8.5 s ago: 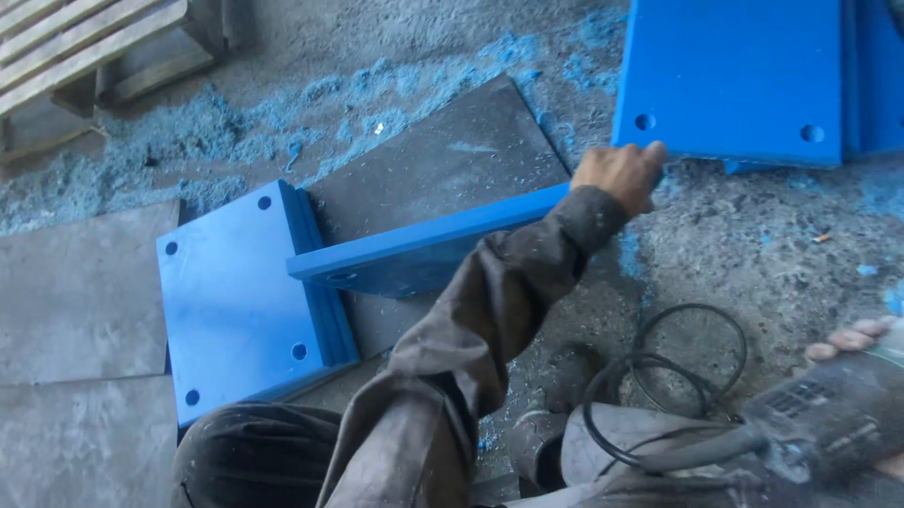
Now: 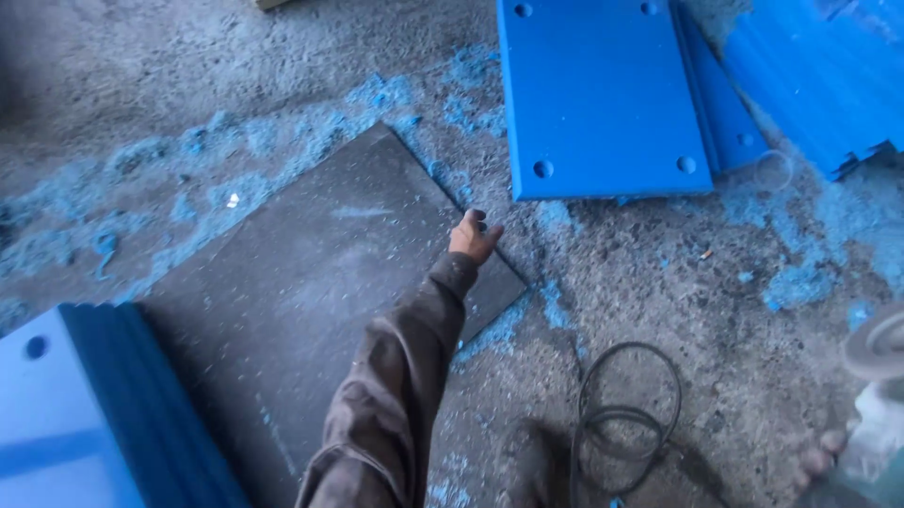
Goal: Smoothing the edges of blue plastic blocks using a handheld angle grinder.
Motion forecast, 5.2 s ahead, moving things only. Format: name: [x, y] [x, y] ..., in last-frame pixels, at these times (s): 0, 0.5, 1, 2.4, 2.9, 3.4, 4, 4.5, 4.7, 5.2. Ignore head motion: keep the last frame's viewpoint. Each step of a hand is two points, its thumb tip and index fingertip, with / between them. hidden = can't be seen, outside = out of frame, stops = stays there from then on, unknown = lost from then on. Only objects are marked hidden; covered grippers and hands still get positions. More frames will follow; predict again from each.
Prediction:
handheld angle grinder: hidden hidden hidden [708, 460] [743, 456] [697, 430] outside [353, 422] [501, 267] outside
blue plastic block with four holes: [600, 87] [577, 89] [380, 208] [263, 422] [297, 362] [228, 486] [252, 387] [228, 427] [230, 421] [228, 405]
left hand: [500, 225]/[480, 215] [521, 173]/[502, 166] [307, 307]/[286, 279] [288, 433]/[232, 377] [451, 150]/[437, 84] outside/[189, 493] [278, 459]/[250, 445] [269, 477]/[237, 464] [267, 479]/[238, 466] [260, 470]/[236, 466]

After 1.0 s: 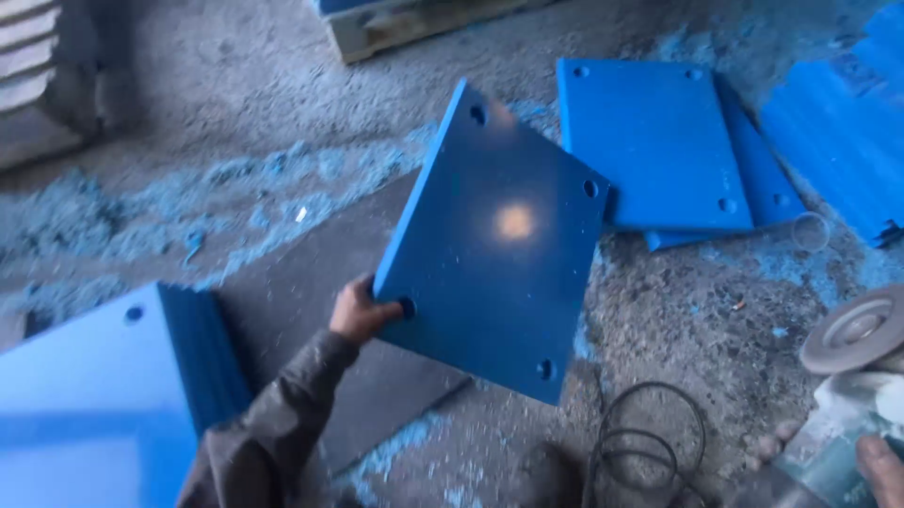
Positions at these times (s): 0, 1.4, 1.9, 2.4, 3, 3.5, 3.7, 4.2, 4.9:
handheld angle grinder: hidden [751, 485] [783, 490] [742, 459] [421, 448] [476, 377] [596, 292] [434, 434] [644, 140]
blue plastic block with four holes: [494, 240] [432, 352] [396, 350] [409, 385] [412, 336] [385, 363] [393, 356] [399, 342] [396, 345]
left hand: [404, 311]/[390, 287] [397, 395]/[377, 337] [552, 208]/[554, 160] [347, 460]/[314, 425] [374, 422]/[351, 407] [368, 433]/[344, 417] [366, 434]/[343, 419] [360, 426]/[339, 420] [356, 434]/[341, 408]

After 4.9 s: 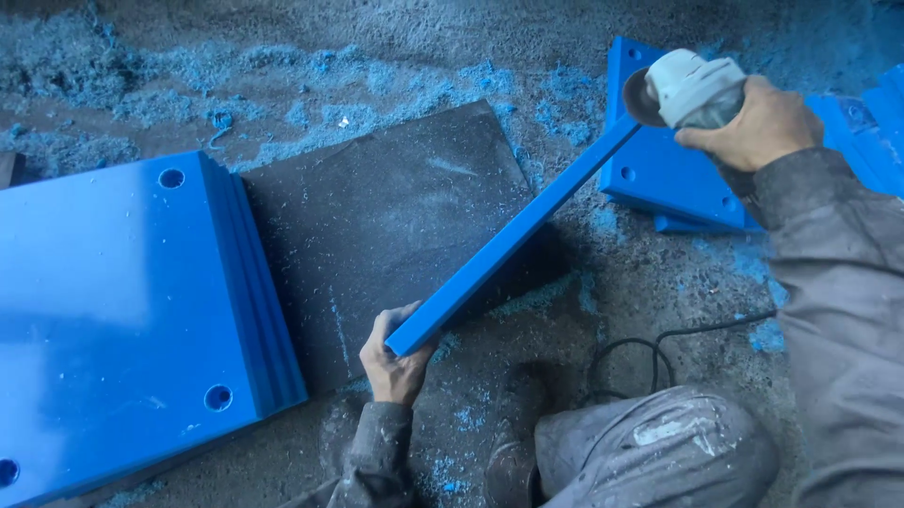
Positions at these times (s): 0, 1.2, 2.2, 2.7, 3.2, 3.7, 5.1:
handheld angle grinder: [706, 99] [727, 110] [761, 310] [709, 288] [626, 247] [420, 266] [761, 288]
blue plastic block with four holes: [520, 229] [522, 227] [528, 239] [535, 251] [481, 261] [483, 284] [485, 263]
left hand: [432, 330]/[416, 307] [431, 329]/[413, 318] [445, 330]/[410, 315] [433, 341]/[411, 326] [400, 351]/[374, 342] [415, 341]/[385, 330] [408, 348]/[359, 340]
right hand: [678, 148]/[737, 102] [700, 155]/[763, 112] [751, 303]/[744, 278] [687, 284]/[704, 246] [606, 292]/[616, 219] [407, 309]/[426, 232] [799, 265]/[750, 249]

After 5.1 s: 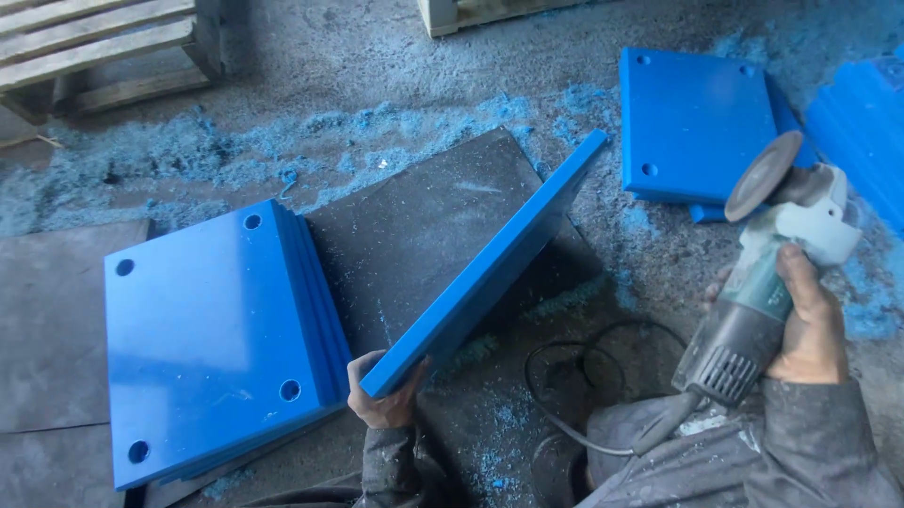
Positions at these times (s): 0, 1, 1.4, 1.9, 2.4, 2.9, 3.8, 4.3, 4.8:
handheld angle grinder: [763, 275] [778, 287] [797, 289] [787, 286] [760, 273] [748, 181] [764, 81] [744, 93] [694, 121]
blue plastic block with four holes: [487, 275] [512, 230] [579, 195] [573, 202] [510, 254] [506, 247] [499, 235] [496, 240] [493, 245]
left hand: [420, 356]/[377, 349] [531, 204]/[490, 153] [518, 235]/[484, 193] [505, 246]/[469, 237] [417, 307]/[376, 292] [440, 298]/[412, 274] [414, 298]/[394, 273] stops
right hand: [790, 245]/[751, 237] [806, 273]/[777, 266] [823, 279]/[794, 271] [812, 264]/[787, 254] [772, 262]/[774, 238] [704, 236]/[776, 172] [733, 142]/[819, 86] [716, 145]/[794, 91] [675, 171]/[749, 111]

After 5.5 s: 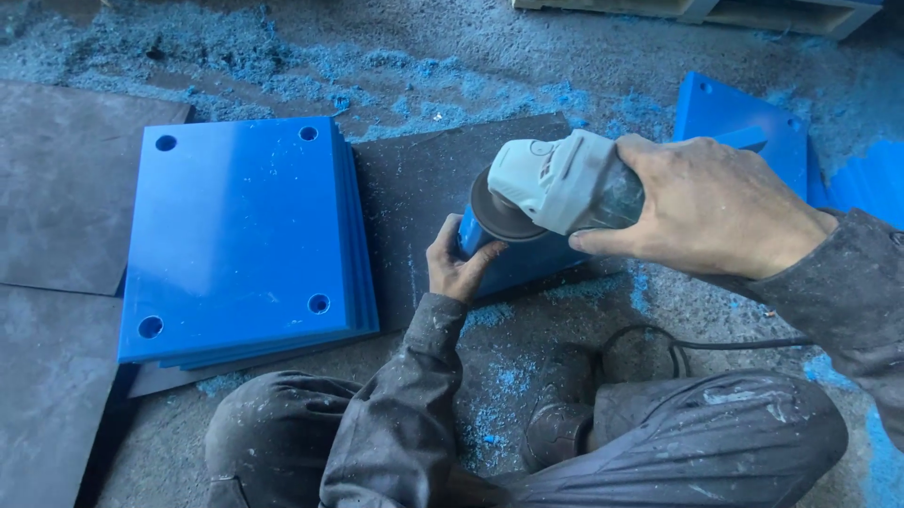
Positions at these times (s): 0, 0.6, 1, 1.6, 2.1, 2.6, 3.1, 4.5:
handheld angle grinder: [593, 188] [609, 187] [597, 192] [627, 191] [599, 197] [661, 185] [627, 198] [619, 208]
left hand: [502, 246]/[484, 225] [501, 245]/[484, 225] [501, 247]/[484, 226] [497, 252]/[479, 230] [496, 255]/[477, 233] [494, 257]/[473, 233] [489, 258]/[467, 229] [491, 265]/[471, 244]
right hand: [584, 254]/[639, 182] [606, 248]/[657, 177] [597, 252]/[647, 185] [615, 253]/[678, 195] [605, 255]/[662, 193] [655, 240]/[719, 182] [630, 255]/[686, 204] [617, 269]/[677, 205]

